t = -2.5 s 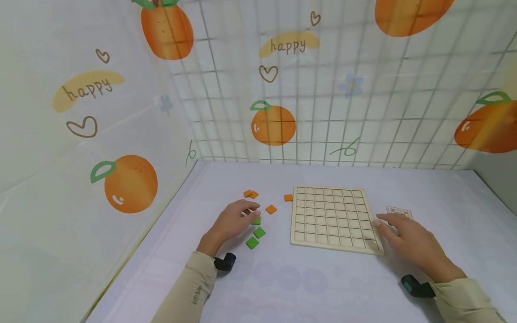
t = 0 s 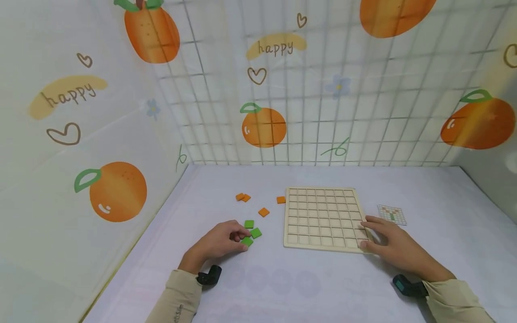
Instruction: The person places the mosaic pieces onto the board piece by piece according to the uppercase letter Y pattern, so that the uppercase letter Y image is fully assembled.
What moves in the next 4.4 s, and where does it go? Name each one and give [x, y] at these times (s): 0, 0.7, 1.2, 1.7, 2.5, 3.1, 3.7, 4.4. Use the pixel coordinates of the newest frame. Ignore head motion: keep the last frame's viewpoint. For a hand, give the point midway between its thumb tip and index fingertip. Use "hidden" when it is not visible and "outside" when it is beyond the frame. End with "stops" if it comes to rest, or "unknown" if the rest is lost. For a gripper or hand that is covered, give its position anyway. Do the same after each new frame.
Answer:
green square mosaic tile: [247, 241] [246, 238] [246, 232] [249, 227] [268, 222] [282, 215] [300, 215] [313, 218]
left hand: [247, 242] [246, 240] [246, 232] [246, 226] [266, 219] [281, 213] [299, 215] [311, 218]

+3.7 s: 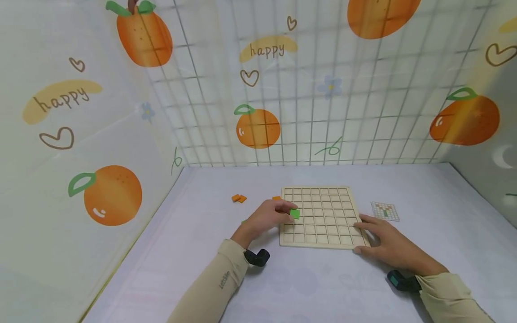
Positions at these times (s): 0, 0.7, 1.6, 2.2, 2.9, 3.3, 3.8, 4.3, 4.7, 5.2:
green square mosaic tile: [295, 214] [307, 216] [318, 221] [320, 225] stops
left hand: [294, 214] [306, 217] [316, 220] [317, 222] [318, 223] [318, 226] [318, 226] [319, 227] [318, 227] [315, 225]

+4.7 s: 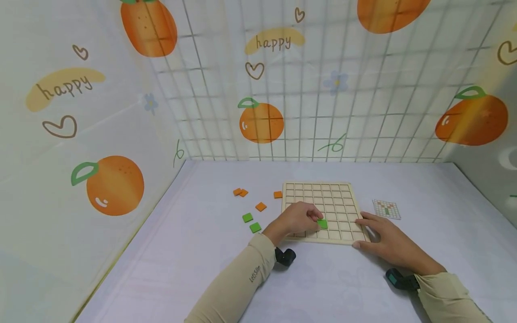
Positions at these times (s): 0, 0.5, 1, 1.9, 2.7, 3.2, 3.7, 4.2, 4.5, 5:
green square mosaic tile: [248, 218] [248, 218] [248, 218] [248, 218] [248, 218] [248, 217] [248, 217] [247, 216] [246, 214] [243, 208]
left hand: [319, 224] [317, 221] [291, 212] [247, 204] [245, 214] [246, 216] [247, 216] [246, 216] [245, 213] [243, 206]

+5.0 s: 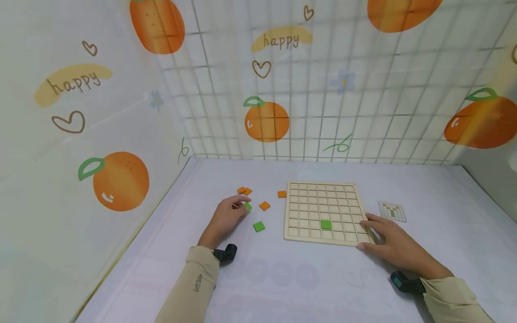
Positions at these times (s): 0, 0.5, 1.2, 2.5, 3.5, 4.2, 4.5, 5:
green square mosaic tile: [247, 206] [249, 206] [265, 207] [293, 210] [311, 212] [316, 210] [317, 210] [321, 210]
left hand: [247, 205] [250, 204] [264, 208] [291, 209] [309, 211] [313, 209] [314, 208] [318, 208]

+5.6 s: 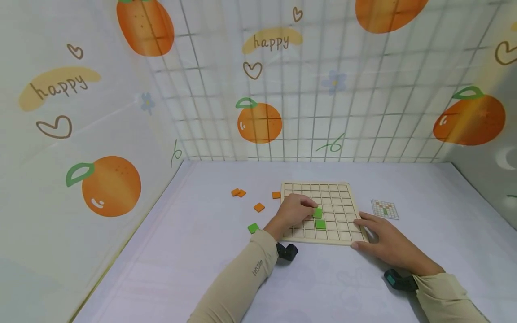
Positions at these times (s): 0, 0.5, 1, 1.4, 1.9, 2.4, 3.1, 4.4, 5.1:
left hand: [314, 210] [316, 211] [317, 213] [317, 213] [317, 213] [317, 213] [315, 208] [264, 203] [252, 216]

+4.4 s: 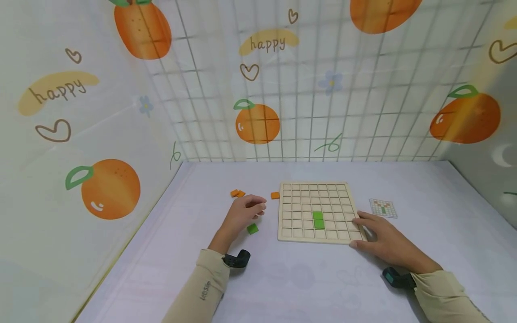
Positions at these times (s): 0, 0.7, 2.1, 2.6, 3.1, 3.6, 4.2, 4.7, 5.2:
green square mosaic tile: [252, 229] [252, 229] [254, 227] [255, 220] [255, 216] [260, 213] [274, 208] [287, 201] [296, 199]
left hand: [263, 203] [251, 216] [255, 227] [256, 220] [255, 215] [260, 212] [275, 208] [285, 200] [295, 197]

